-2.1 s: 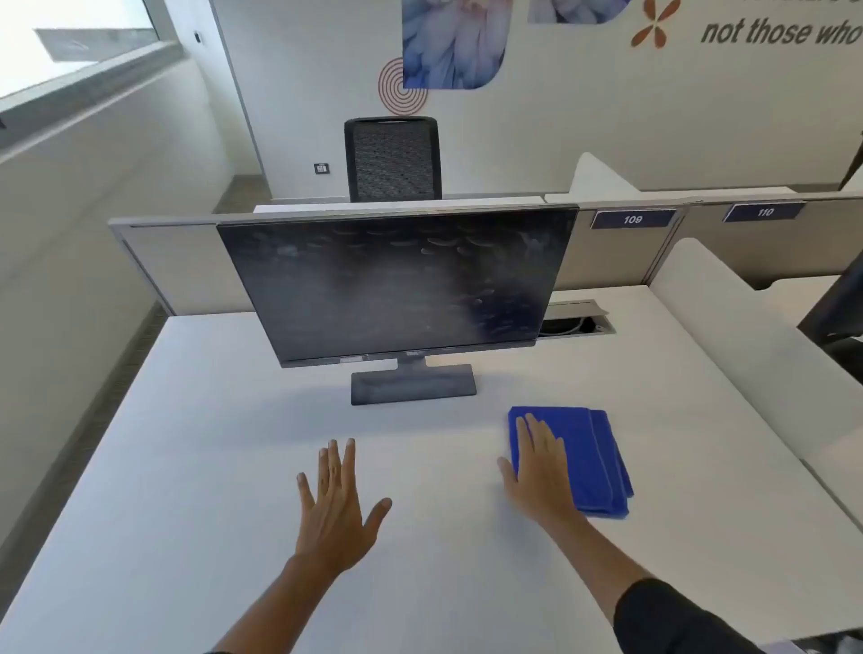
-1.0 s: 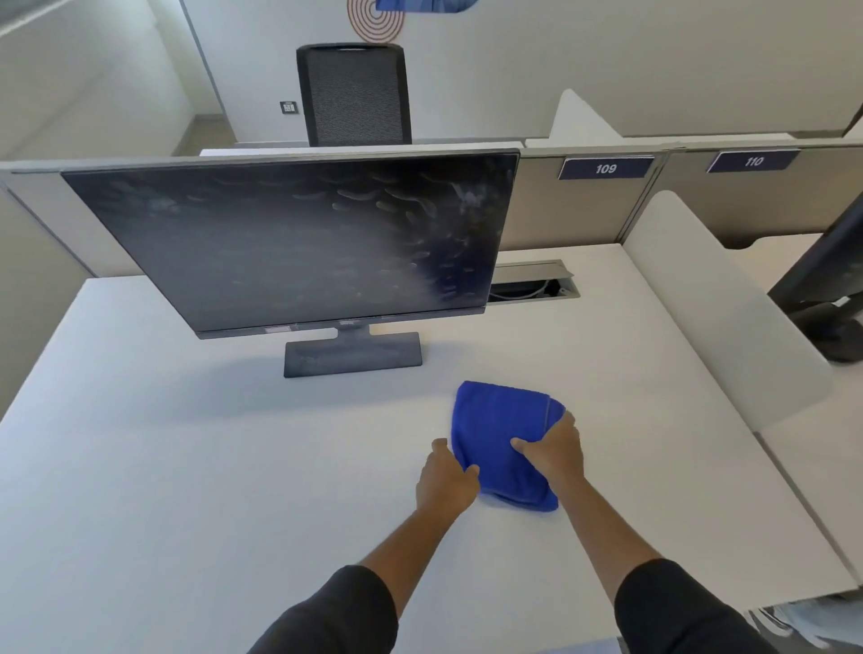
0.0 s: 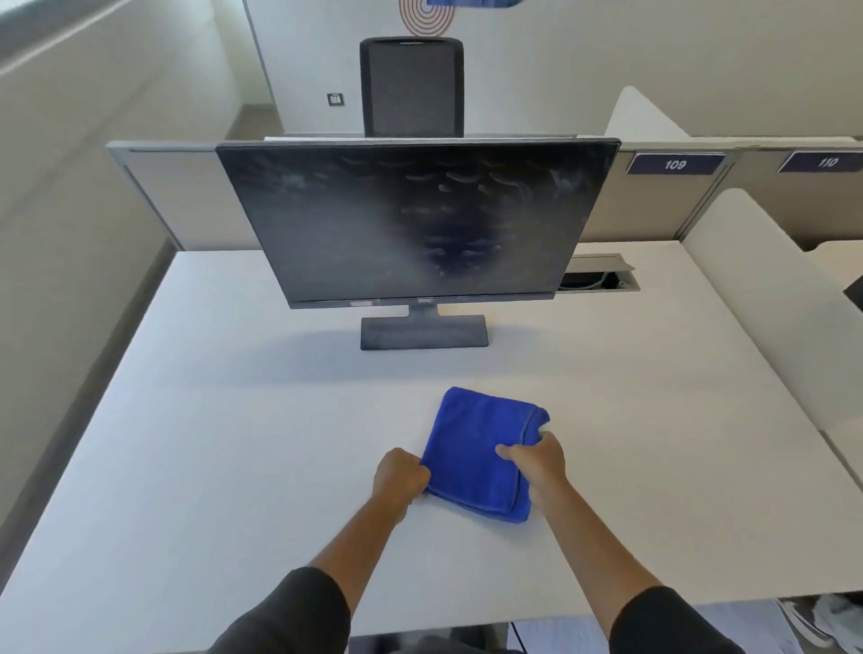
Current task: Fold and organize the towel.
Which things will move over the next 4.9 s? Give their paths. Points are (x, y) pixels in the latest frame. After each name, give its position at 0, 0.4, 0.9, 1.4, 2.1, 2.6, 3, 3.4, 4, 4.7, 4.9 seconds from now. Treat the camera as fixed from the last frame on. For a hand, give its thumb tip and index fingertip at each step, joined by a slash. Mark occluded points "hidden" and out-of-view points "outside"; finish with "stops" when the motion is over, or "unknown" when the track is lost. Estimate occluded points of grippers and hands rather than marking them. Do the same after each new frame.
blue microfiber towel: (483, 452) (469, 454) (444, 451) (443, 453) (430, 414) (422, 389) (402, 380) (391, 363) (390, 359) (436, 302) (440, 297)
left hand: (407, 486)/(414, 481) (418, 492)/(420, 487) (416, 506)/(422, 498) (426, 478)/(423, 486) (449, 455)/(454, 449) (408, 379)/(412, 379) (374, 359)/(363, 336) (359, 317)/(354, 333) (417, 278)/(394, 340) (406, 350)/(401, 331) (396, 353)/(397, 332)
right hand: (498, 449)/(520, 440) (486, 440)/(507, 416) (419, 451)/(440, 425) (453, 438)/(457, 424) (453, 398)/(430, 408) (428, 376)/(421, 374) (405, 374)/(405, 351) (389, 360)/(397, 321) (388, 324)/(397, 316) (452, 287)/(441, 281) (466, 282)/(451, 276)

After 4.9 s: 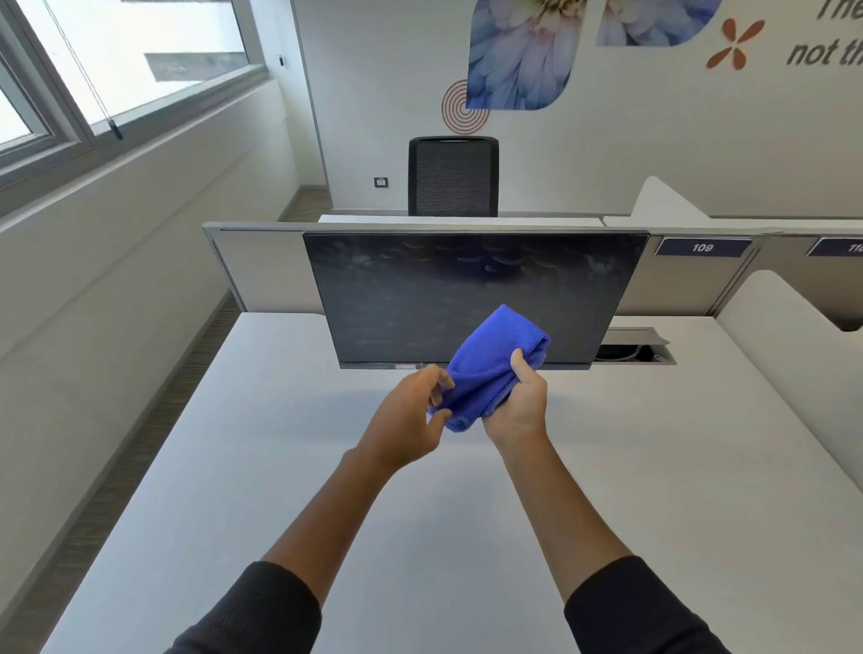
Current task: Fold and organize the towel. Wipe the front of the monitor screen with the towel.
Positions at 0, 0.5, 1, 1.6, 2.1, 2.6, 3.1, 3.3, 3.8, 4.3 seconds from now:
blue microfiber towel: (488, 365) (479, 360) (484, 357) (479, 364) (473, 361) (450, 331) (316, 228) (398, 240) (428, 236) (498, 237)
left hand: (444, 415)/(447, 395) (436, 394)/(443, 358) (437, 413)/(436, 381) (421, 394)/(432, 378) (426, 375)/(420, 361) (392, 342)/(376, 324) (328, 286)/(326, 243) (312, 282)/(319, 236) (334, 265)/(335, 256) (351, 259)/(344, 249)
right hand: (510, 352)/(496, 345) (502, 345)/(489, 333) (512, 345)/(499, 331) (503, 350)/(485, 341) (501, 343)/(485, 334) (457, 306)/(464, 299) (334, 245)/(328, 221) (422, 258)/(421, 223) (447, 258)/(432, 215) (512, 256)/(503, 220)

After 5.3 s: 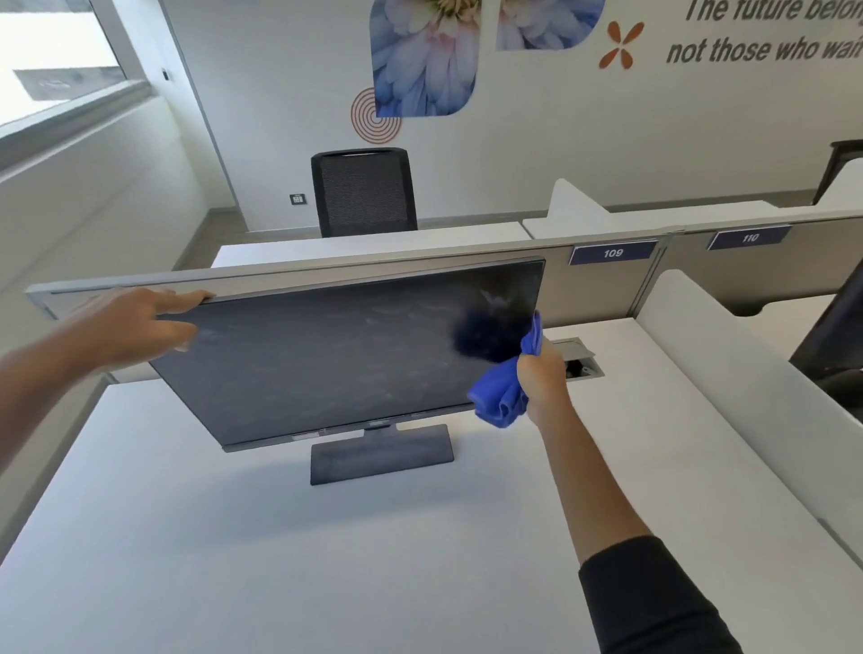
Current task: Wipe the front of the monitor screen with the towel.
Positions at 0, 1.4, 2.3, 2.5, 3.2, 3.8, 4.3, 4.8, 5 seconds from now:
blue microfiber towel: (508, 379) (510, 328) (474, 410) (452, 368) (419, 353) (400, 390) (395, 427) (351, 317) (360, 427)
left hand: (184, 334)/(216, 290) (175, 346)/(213, 293) (177, 347)/(213, 289) stops
right hand: (530, 356)/(525, 339) (525, 347)/(511, 330) (484, 423)/(455, 414) (463, 379)/(447, 374) (441, 353)/(420, 347) (429, 394)/(400, 385) (424, 435)/(398, 434) (373, 351)/(343, 329) (388, 433)/(367, 430)

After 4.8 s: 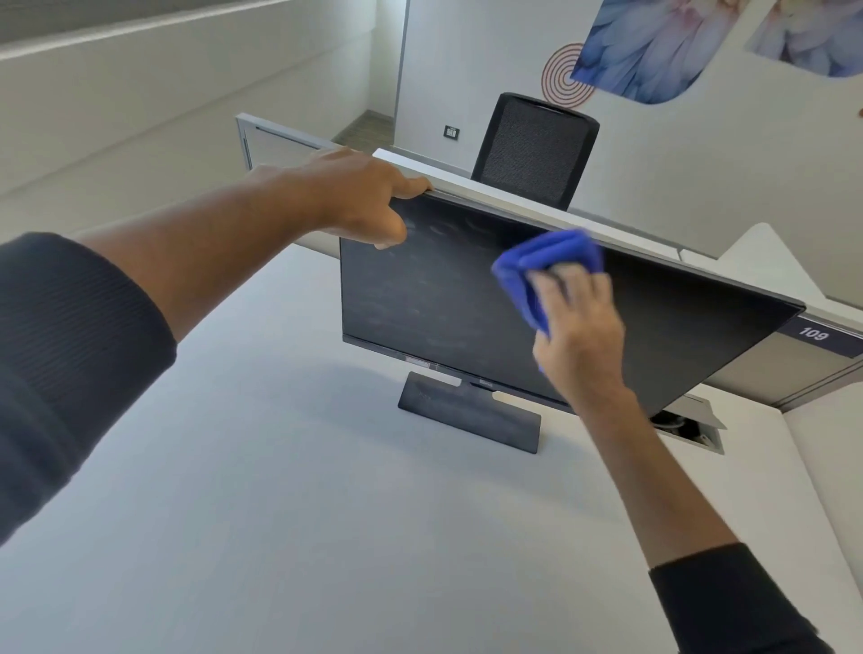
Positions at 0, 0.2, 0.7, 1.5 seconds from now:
blue microfiber towel: (545, 272) (480, 380) (495, 304) (433, 370)
left hand: (388, 234)/(430, 188) (388, 231)/(431, 187) (384, 231)/(429, 189) (428, 163)/(412, 174)
right hand: (549, 317)/(529, 281) (507, 401)/(484, 387) (514, 325)/(495, 304) (453, 390)/(433, 379)

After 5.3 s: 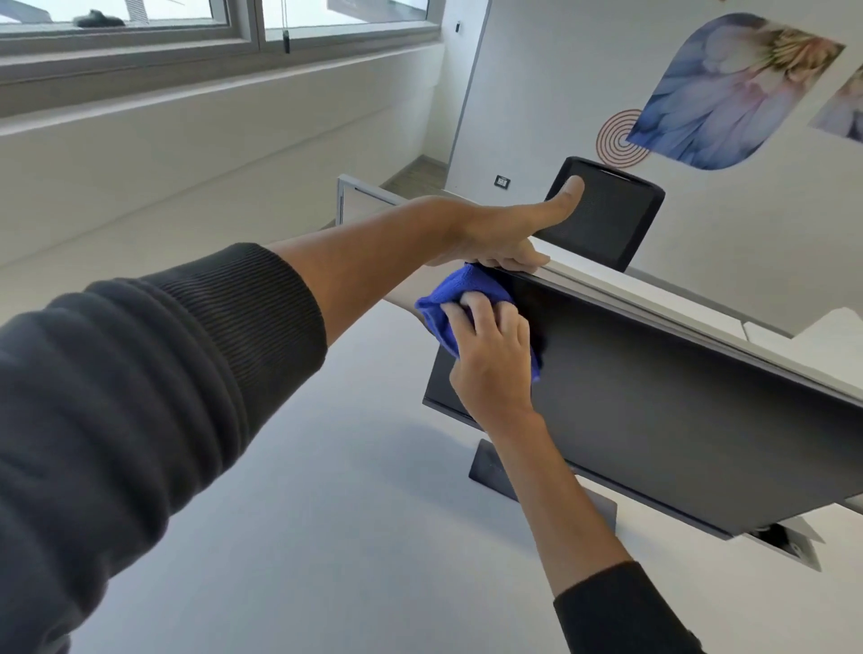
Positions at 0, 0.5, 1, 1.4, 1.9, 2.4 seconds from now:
blue microfiber towel: (467, 306) (441, 406) (470, 429) (570, 465) (448, 413) (464, 422)
right hand: (479, 348)/(459, 310) (455, 418)/(439, 407) (482, 463)/(463, 442) (584, 516)/(573, 475) (473, 459)/(452, 424) (485, 461)/(465, 425)

